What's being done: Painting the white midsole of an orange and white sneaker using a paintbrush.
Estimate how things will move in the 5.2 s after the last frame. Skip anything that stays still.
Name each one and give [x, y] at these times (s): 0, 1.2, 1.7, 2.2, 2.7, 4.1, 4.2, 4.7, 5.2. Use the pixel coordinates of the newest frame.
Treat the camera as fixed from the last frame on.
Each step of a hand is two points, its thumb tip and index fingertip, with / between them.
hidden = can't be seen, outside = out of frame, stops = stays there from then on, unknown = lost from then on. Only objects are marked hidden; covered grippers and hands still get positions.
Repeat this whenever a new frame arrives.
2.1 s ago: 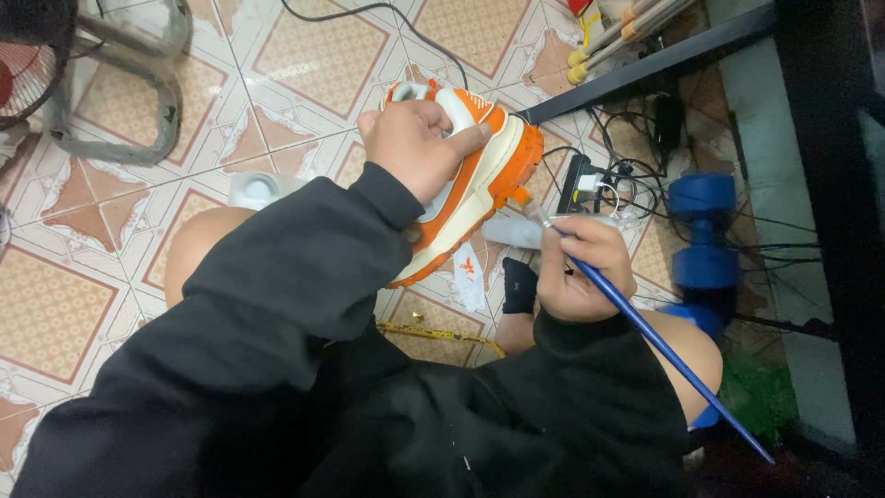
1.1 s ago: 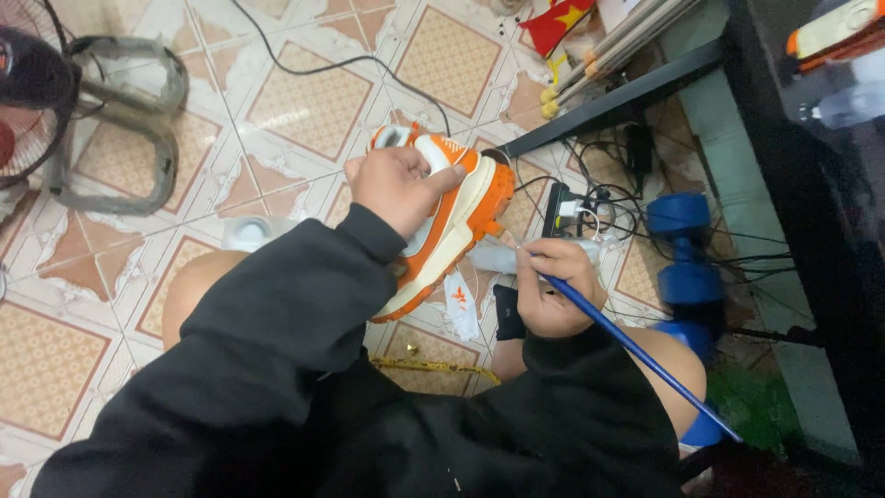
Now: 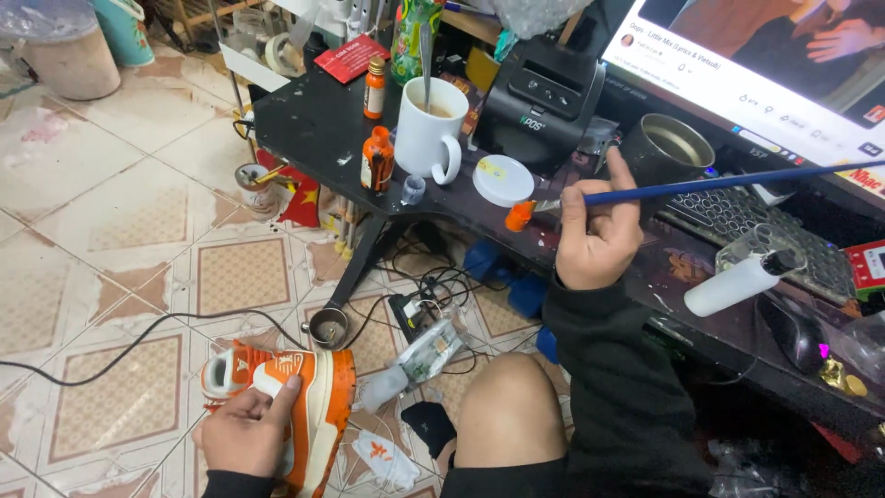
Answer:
orange and white sneaker: [310, 412] [306, 420] [325, 391] [325, 395] [330, 392] [330, 393] [330, 393] [326, 395] [323, 398]
long blue paintbrush: [702, 185] [688, 222] [527, 323] [548, 331] [502, 348] stops
left hand: [291, 384]/[277, 426] [290, 379]/[276, 426] [305, 359]/[287, 406] [307, 364]/[291, 403] [311, 358]/[299, 390] [321, 356]/[298, 402] [320, 355]/[297, 402] [314, 353]/[310, 375] [309, 354]/[306, 376]
right hand: [570, 191]/[612, 154] [590, 196]/[618, 180] [460, 320]/[489, 312] [471, 320]/[493, 328] [418, 354]/[444, 359] [420, 356]/[446, 359] [428, 346]/[451, 350] [418, 362]/[444, 363] [425, 348]/[450, 352]

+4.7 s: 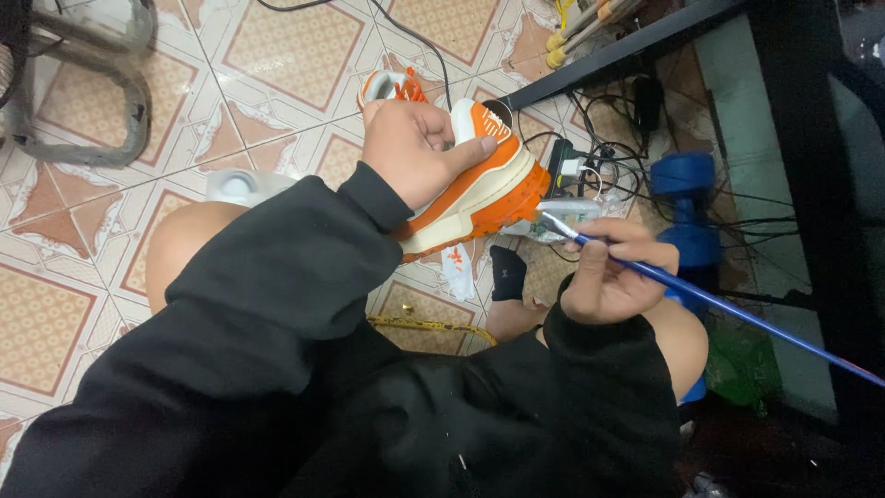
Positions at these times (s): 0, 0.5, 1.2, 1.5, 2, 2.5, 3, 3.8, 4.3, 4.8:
long blue paintbrush: [705, 296] [707, 299] [690, 320] [684, 328] [674, 340] [650, 355] [652, 356] [663, 333] [673, 329] [700, 325]
left hand: [491, 133]/[465, 152] [487, 131]/[463, 150] [482, 137]/[435, 167] stops
right hand: [598, 232]/[617, 253] [621, 225]/[634, 249] [578, 236]/[596, 264] [570, 241]/[590, 265] [563, 239]/[584, 263] [522, 248]/[548, 272] [545, 243]/[567, 267] [556, 232]/[577, 261] [556, 237]/[576, 261] [599, 222]/[606, 252]

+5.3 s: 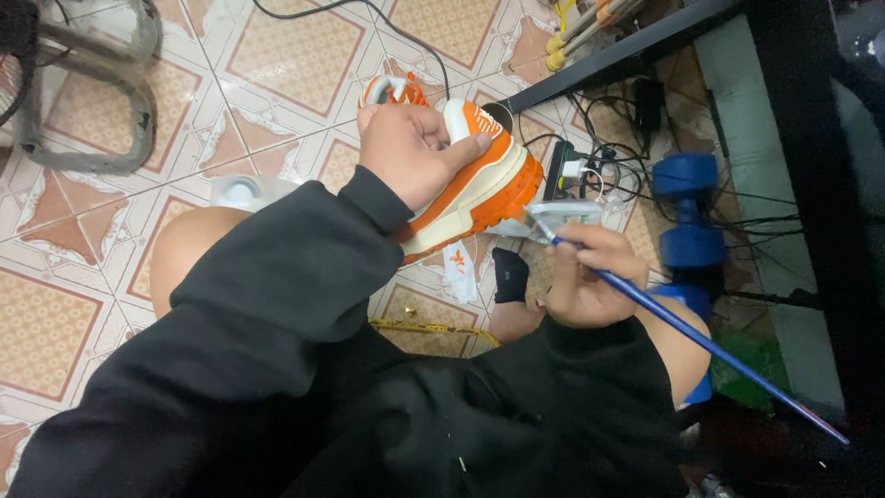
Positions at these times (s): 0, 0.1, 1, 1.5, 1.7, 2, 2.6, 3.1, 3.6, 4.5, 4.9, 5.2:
long blue paintbrush: [683, 326] [687, 334] [707, 313] [725, 286] [728, 275] [723, 273] [715, 296] [726, 271] [716, 304] [723, 312] [723, 280] [724, 283]
left hand: [480, 138]/[434, 170] [481, 137]/[437, 169] [488, 139]/[463, 160] [486, 144]/[458, 162] [487, 148]/[459, 163] [490, 146]/[463, 163] [487, 150]/[456, 166] stops
right hand: [557, 230]/[576, 260] [580, 227]/[596, 255] [598, 220]/[614, 249] [637, 224]/[648, 248] [627, 211]/[640, 233] [622, 212]/[633, 236] [596, 224]/[611, 256] [628, 205]/[638, 228] [597, 229]/[610, 262] [607, 218]/[615, 250] [624, 222]/[636, 248] [626, 218]/[635, 242]

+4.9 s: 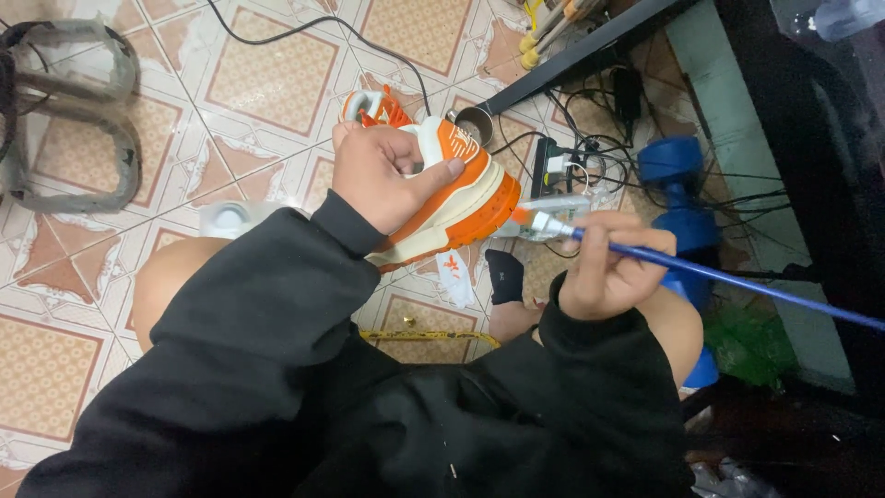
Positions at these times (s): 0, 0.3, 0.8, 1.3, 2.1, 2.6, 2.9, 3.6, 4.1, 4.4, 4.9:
orange and white sneaker: [441, 195] [442, 195] [444, 198] [443, 198] [444, 200] [445, 199] [444, 199] [443, 198] [444, 197] [443, 195] [386, 129]
long blue paintbrush: [701, 268] [703, 271] [695, 249] [700, 245] [690, 248] [701, 245] [702, 253] [694, 252] [698, 238] [690, 231] [701, 211]
left hand: [459, 161]/[429, 181] [460, 162]/[429, 182] [458, 168]/[431, 184] [457, 169]/[431, 184] [457, 171]/[429, 184] [460, 174]/[427, 189] [460, 170]/[427, 187] [458, 168]/[425, 186] [459, 167]/[427, 186] [458, 165]/[427, 182] [343, 50]/[338, 88]
right hand: [599, 219]/[615, 243] [602, 214]/[614, 237] [599, 208]/[616, 227] [613, 200]/[624, 217] [603, 212]/[620, 228] [607, 198]/[621, 214] [607, 204]/[620, 224] [611, 207]/[625, 227] [610, 195]/[624, 210] [609, 189]/[624, 200] [621, 163]/[639, 170]

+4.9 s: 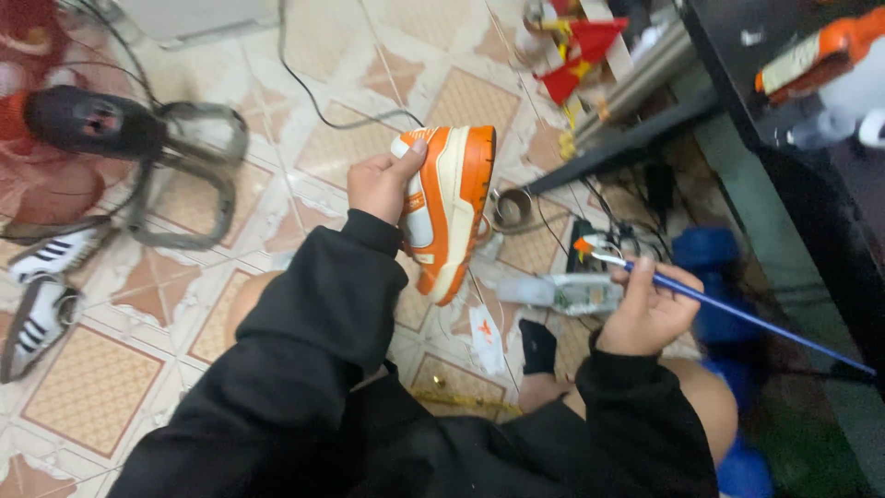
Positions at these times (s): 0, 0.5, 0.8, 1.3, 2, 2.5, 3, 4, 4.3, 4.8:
orange and white sneaker: [445, 208] [426, 183] [449, 216] [462, 244] [460, 241] [461, 242] [464, 243] [479, 241] [487, 228] [486, 250]
long blue paintbrush: [725, 307] [706, 300] [680, 291] [653, 335] [635, 342] [646, 345] [648, 345] [686, 335] [703, 332] [683, 343]
left hand: [422, 146]/[412, 173] [407, 142]/[399, 170] [467, 194]/[444, 188] [481, 219]/[460, 221] [477, 221]/[456, 216] [477, 221]/[457, 216] [478, 222]/[456, 217] [469, 282]/[477, 236] [496, 266]/[471, 246] [508, 202]/[464, 224]
right hand: [649, 257]/[666, 265] [627, 254]/[646, 264] [621, 263]/[654, 268] [591, 286]/[609, 307] [548, 289]/[564, 308] [554, 281]/[572, 306] [565, 281]/[579, 304] [638, 288]/[649, 295] [660, 284]/[670, 295] [602, 289]/[625, 299]

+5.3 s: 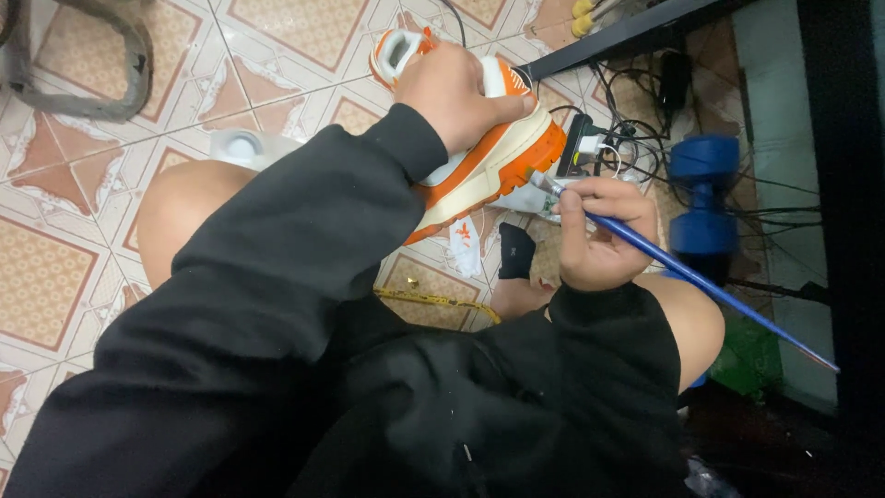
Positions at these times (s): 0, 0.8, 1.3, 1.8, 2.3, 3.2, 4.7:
long blue paintbrush: [678, 267] [680, 267] [676, 254] [688, 251] [674, 255] [682, 266] [648, 295]
left hand: [523, 100]/[470, 112] [521, 110]/[469, 123] stops
right hand: [568, 193]/[597, 205] [560, 194]/[583, 202] [551, 194]/[575, 201] [570, 183]/[590, 188] [541, 203]/[567, 208] [547, 202]/[571, 211] [531, 206]/[560, 219]

